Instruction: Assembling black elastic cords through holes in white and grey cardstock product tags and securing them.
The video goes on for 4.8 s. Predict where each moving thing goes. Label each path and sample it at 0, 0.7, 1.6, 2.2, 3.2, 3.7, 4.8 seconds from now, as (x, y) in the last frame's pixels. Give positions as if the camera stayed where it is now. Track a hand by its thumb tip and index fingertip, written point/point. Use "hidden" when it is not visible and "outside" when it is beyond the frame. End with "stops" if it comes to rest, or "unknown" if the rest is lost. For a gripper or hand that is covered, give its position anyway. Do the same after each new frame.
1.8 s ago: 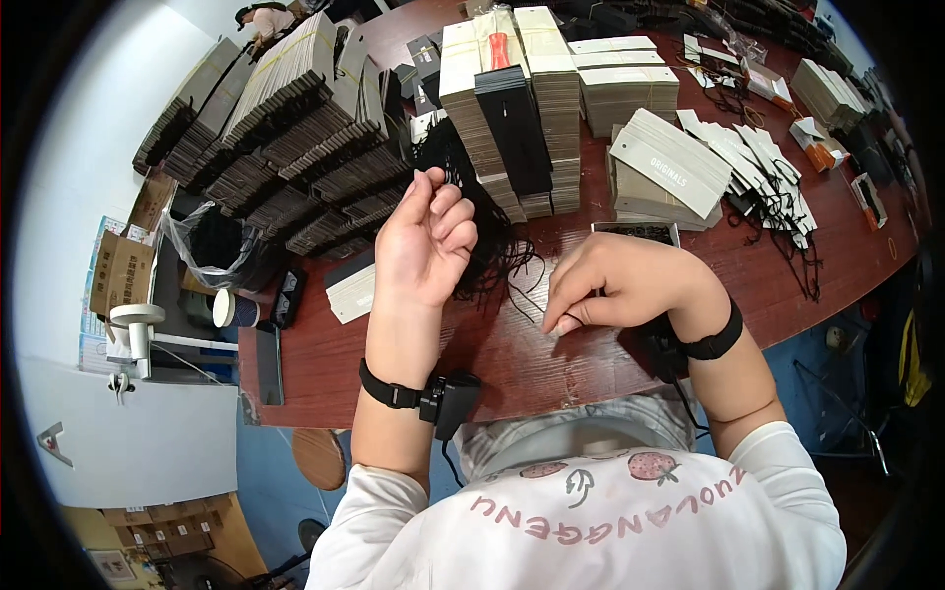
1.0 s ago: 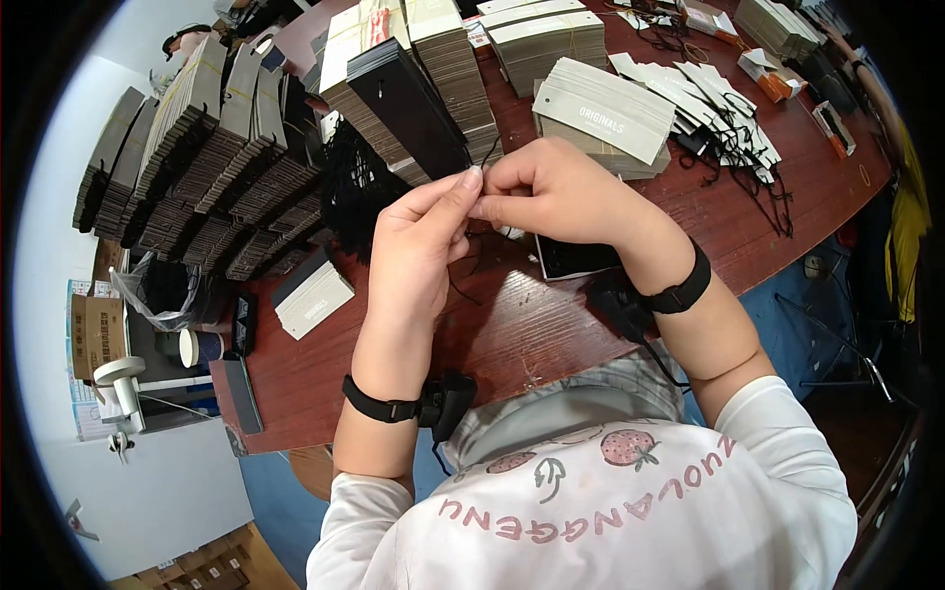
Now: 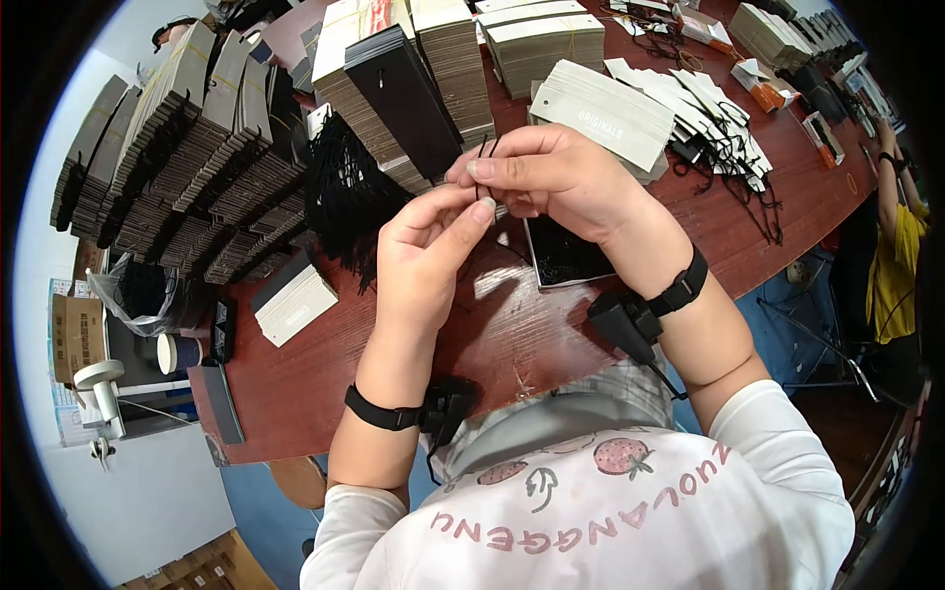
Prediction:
black elastic cord: (481, 165) (465, 171) (465, 177) (466, 175) (476, 186) (468, 174) (497, 235)
small black safety pin: hidden hidden hidden (545, 200) (499, 174) (481, 178) (497, 237)
left hand: (472, 200)/(481, 187) (450, 192)/(462, 183) (445, 185)/(454, 175) (448, 191)/(457, 181) (466, 203)/(475, 196) (451, 192)/(465, 189) (478, 232)/(478, 244)
right hand: (479, 162)/(473, 182) (497, 147)/(488, 152) (563, 214)/(565, 209) (561, 204)/(566, 202) (526, 155)/(520, 161) (497, 181)/(499, 178) (520, 200)/(521, 203)

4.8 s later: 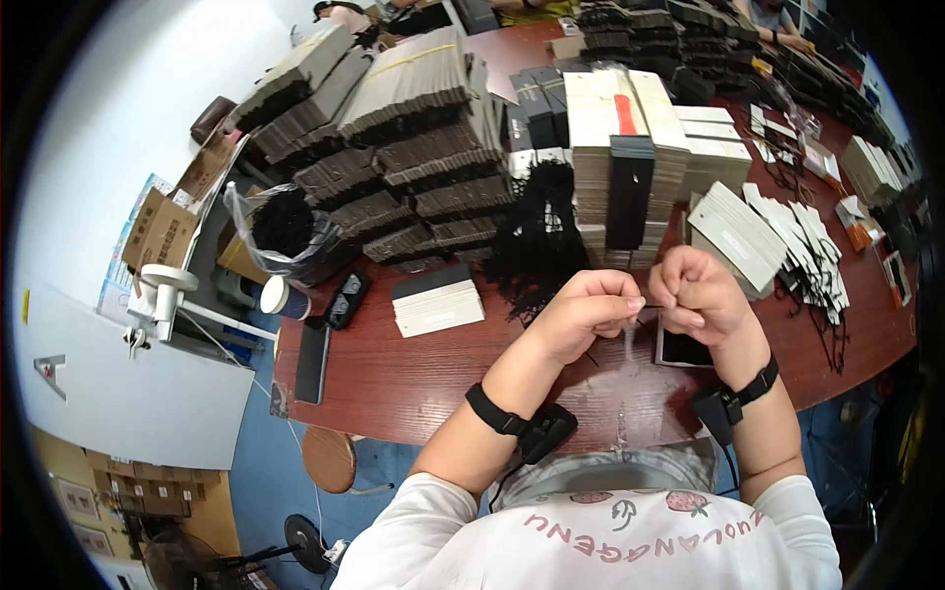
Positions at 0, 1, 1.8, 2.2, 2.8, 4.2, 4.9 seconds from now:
black elastic cord: (648, 307) (643, 252) (644, 255) (647, 249) (652, 247) (638, 281) (631, 285)
left hand: (633, 300)/(629, 310) (611, 263)/(606, 240) (622, 281)/(624, 266) (624, 281)/(627, 265) (624, 278)/(625, 269) (621, 273)/(624, 273) (623, 270)/(628, 287)
right hand: (673, 286)/(673, 288) (650, 276)/(645, 267) (647, 265)/(648, 266) (648, 263)/(657, 260) (648, 270)/(655, 265) (649, 280)/(644, 276) (648, 283)/(643, 278)

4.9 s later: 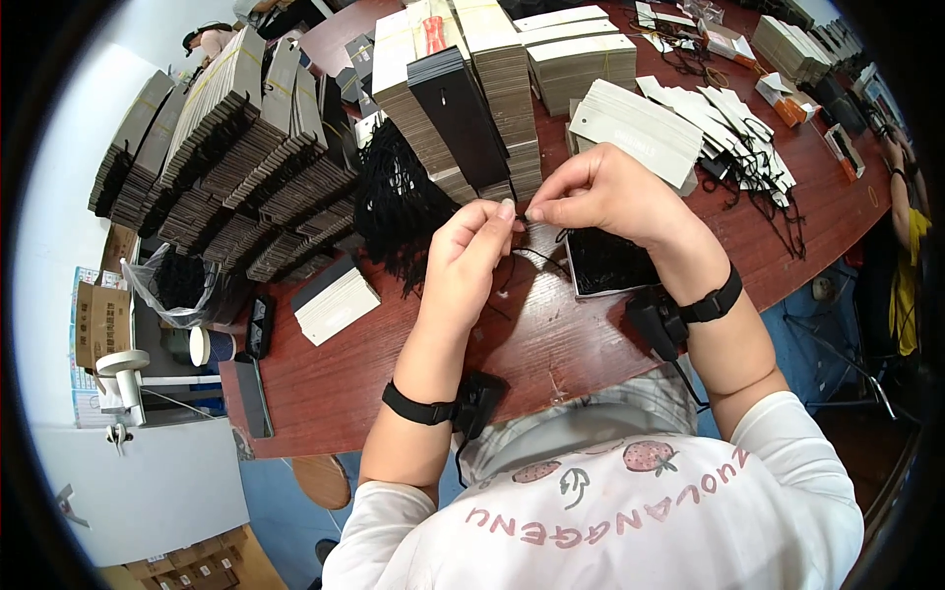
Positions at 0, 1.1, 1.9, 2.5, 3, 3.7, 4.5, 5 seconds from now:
black elastic cord: (521, 223) (543, 232) (533, 224) (521, 210) (525, 203) (541, 232) (562, 271) (446, 113)
light grey cardstock tag: (633, 140) (633, 140) (633, 140) (615, 123) (606, 141) (486, 136) (471, 141) (476, 140)
left hand: (505, 209)/(520, 225) (532, 227)/(544, 239) (519, 212)/(545, 237) (516, 216)/(524, 236) (516, 217)/(526, 234) (571, 274)/(576, 289) (551, 268)/(564, 273) (437, 135)/(461, 135)
right hand: (540, 215)/(534, 211) (551, 249)/(549, 236) (544, 235)/(553, 216) (625, 150)/(639, 123) (623, 143)/(626, 137) (501, 152)/(513, 144) (485, 153)/(505, 156) (491, 161)/(509, 160)

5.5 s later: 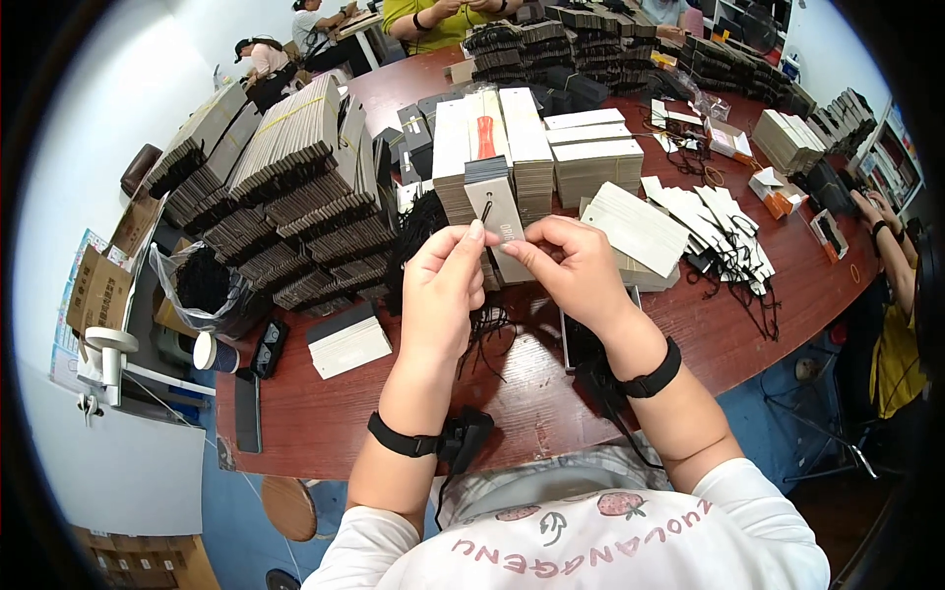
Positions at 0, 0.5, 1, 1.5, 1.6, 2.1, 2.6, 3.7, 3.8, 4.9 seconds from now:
black elastic cord: (486, 215) (481, 234) (479, 240) (448, 296) (459, 292) (467, 266) (453, 247) (509, 312) (516, 315) (569, 271)
light grey cardstock tag: (499, 227) (496, 232) (502, 244) (487, 281) (496, 290) (483, 275) (468, 275) (465, 247) (472, 251) (517, 292)
black cardstock tag: hidden (510, 226) (518, 237) (490, 280) (499, 287) (484, 275) (470, 273) hidden hidden hidden
left hand: (473, 230)/(490, 235) (491, 270)/(480, 250) (488, 273)/(483, 261) (459, 280)/(462, 278) (469, 279)/(470, 278) (463, 281)/(470, 285) (458, 281)/(468, 284) (491, 310)/(495, 299) (494, 309)/(500, 302) (550, 310)/(522, 265)
right hand: (513, 252)/(528, 247) (511, 263)/(522, 239) (504, 275)/(511, 255) (507, 294)/(496, 267) (507, 260)/(500, 252) (484, 231)/(483, 238) (468, 213)/(467, 237) (515, 317)/(493, 299) (516, 320)/(495, 303) (609, 233)/(598, 223)

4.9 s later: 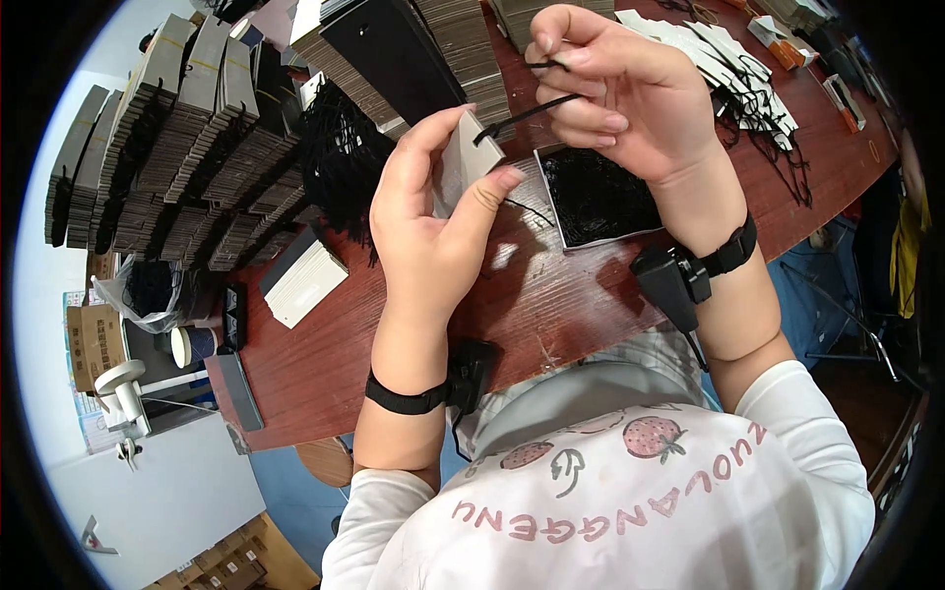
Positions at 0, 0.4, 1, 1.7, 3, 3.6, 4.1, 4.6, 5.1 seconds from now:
black elastic cord: (534, 109) (557, 126) (523, 154) (518, 139) hidden hidden hidden hidden hidden
light grey cardstock tag: (467, 159) (514, 160) (488, 165) (492, 162) (300, 290) stops
black elastic cord: hidden hidden hidden hidden (487, 145) (537, 88) (509, 89) (535, 117) (491, 137)
left hand: (521, 175)/(466, 120) (550, 184)/(512, 124) (526, 180)/(496, 123) (528, 176)/(495, 125) (475, 153)/(468, 147) (451, 168)/(450, 156) (346, 178)/(364, 163) (383, 143)/(428, 144) (501, 166)/(514, 175)
right hand: (588, 45)/(565, 30) (520, 85)/(523, 101) (519, 132)/(572, 150) (517, 114)/(577, 128) (504, 150)/(483, 129) (655, 0)/outside outside (585, 13)/(564, 18) (498, 105)/(485, 131)

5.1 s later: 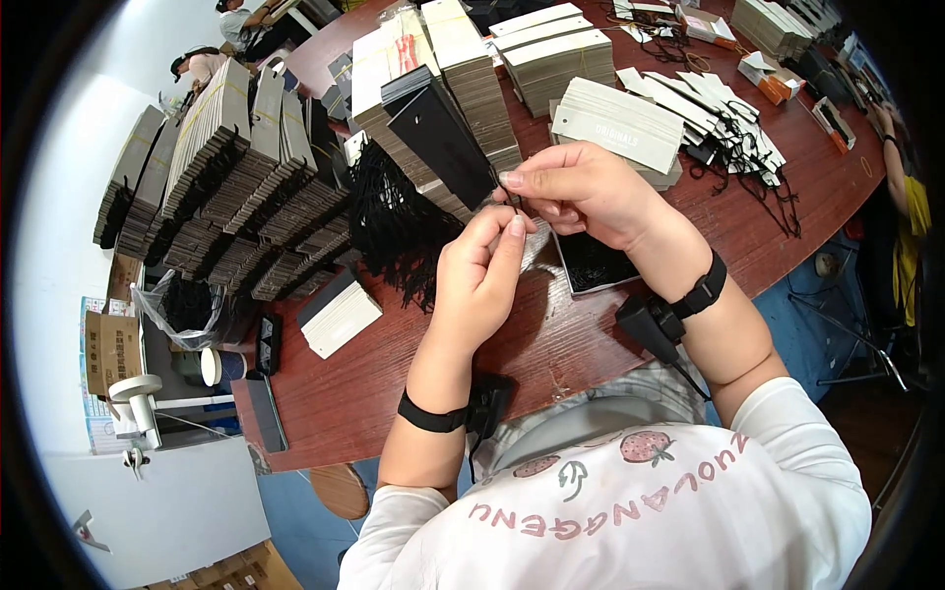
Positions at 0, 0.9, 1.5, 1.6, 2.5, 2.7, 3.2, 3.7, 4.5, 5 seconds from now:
black elastic cord: (511, 201) (492, 214) (492, 189) (497, 188) (453, 186) (468, 194) (492, 194) (514, 195) (522, 200) (511, 195)
small black safety pin: hidden hidden hidden hidden hidden hidden (539, 208) (524, 195) (522, 206) (508, 201)
left hand: (518, 225)/(529, 232) (487, 230)/(478, 184) (497, 217)/(505, 209) (495, 215)/(503, 206) (449, 203)/(461, 194) (456, 203)/(469, 196) (485, 209)/(494, 201) (509, 219)/(514, 213) (512, 222)/(519, 218) (502, 215)/(509, 210)
right hand: (516, 176)/(506, 196) (502, 228)/(494, 217) (506, 192)/(498, 190) (508, 187)/(498, 185) (590, 241)/(584, 230) (593, 229)/(590, 225) (554, 203)/(543, 198) (536, 186)/(527, 168) (526, 209)/(504, 193) (520, 203)/(504, 193)

